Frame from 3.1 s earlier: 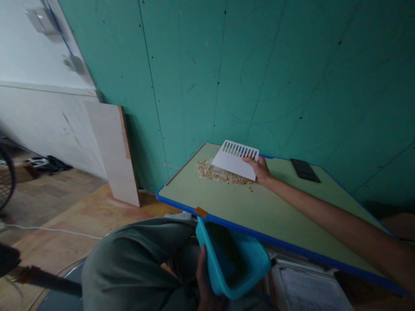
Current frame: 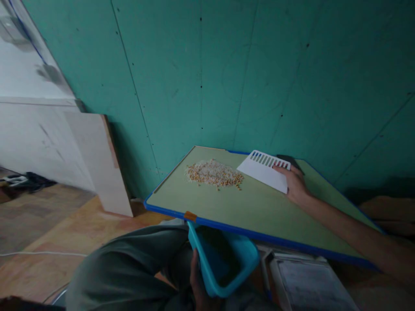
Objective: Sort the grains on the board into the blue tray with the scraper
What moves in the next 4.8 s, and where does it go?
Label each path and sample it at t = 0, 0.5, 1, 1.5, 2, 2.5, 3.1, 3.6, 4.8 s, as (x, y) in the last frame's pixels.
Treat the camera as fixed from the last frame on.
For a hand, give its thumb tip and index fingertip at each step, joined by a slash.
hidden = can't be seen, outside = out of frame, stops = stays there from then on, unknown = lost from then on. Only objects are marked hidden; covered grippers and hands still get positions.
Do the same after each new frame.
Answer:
white slotted scraper: (265, 169) (265, 172) (263, 173) (258, 175) (260, 175) (258, 177) (254, 180) (250, 184) (234, 205)
right hand: (272, 168)/(276, 165) (273, 167)/(276, 166) (269, 168)/(272, 167) (266, 170)/(268, 167) (269, 170)/(270, 168) (266, 172)/(267, 169) (262, 173)/(263, 172) (256, 177)/(258, 174) (247, 203)/(250, 196)

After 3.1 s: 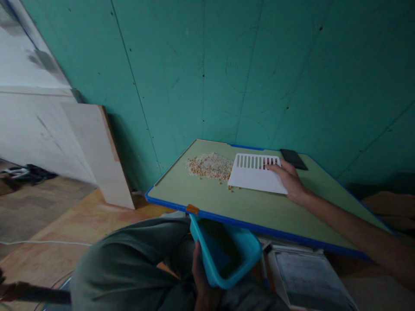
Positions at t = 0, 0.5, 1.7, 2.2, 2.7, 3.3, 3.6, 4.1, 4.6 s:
white slotted scraper: (256, 173) (252, 177) (236, 197) (239, 203) (242, 222) (249, 165) (246, 168) (244, 170) (240, 175)
pile of mixed grains: (211, 167) (216, 168) (216, 168) (216, 168) (216, 168) (216, 168) (211, 169) (210, 168) (201, 165)
right hand: (265, 166)/(266, 165) (259, 170)/(260, 167) (249, 195)/(252, 188) (253, 206)/(257, 208) (255, 228)/(248, 228) (258, 168)/(258, 174) (255, 171)/(256, 178) (254, 173)/(255, 181) (251, 179)/(251, 185)

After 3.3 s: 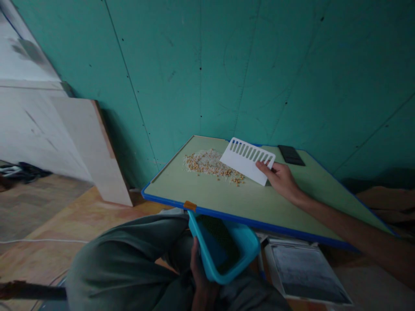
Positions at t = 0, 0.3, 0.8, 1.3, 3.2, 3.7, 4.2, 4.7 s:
white slotted scraper: (247, 161) (244, 164) (242, 166) (237, 171) (232, 190) (232, 194) (232, 181) (224, 182)
blue plastic tray: (223, 246) (223, 246) (223, 247) (224, 244) hidden hidden (211, 243) (212, 240)
pile of mixed grains: (211, 164) (209, 165) (207, 164) (198, 161) (185, 166) stops
left hand: (199, 237)/(199, 238) (199, 238)/(201, 234) (200, 237)/(200, 236) (201, 238)/(205, 232) unknown
right hand: (256, 164)/(255, 171) (253, 167)/(253, 174) (252, 169)/(252, 177) (249, 175)/(249, 181) (245, 201)/(238, 201) (245, 204)/(241, 207) (244, 189)/(246, 196) (240, 195)/(236, 188)

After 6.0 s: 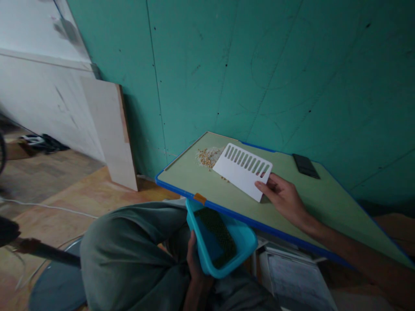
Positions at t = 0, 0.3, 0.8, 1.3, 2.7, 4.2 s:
white slotted scraper: (243, 171) (241, 172) (238, 174) (233, 185) (258, 156) (247, 164)
pile of mixed grains: (208, 157) (208, 157) (208, 157) (208, 157) (208, 157) (225, 164)
right hand: (255, 182)/(253, 179) (254, 184)/(252, 180) (253, 186)/(250, 183) (253, 196)/(249, 193) (269, 168)/(267, 167) (262, 174)/(259, 172)

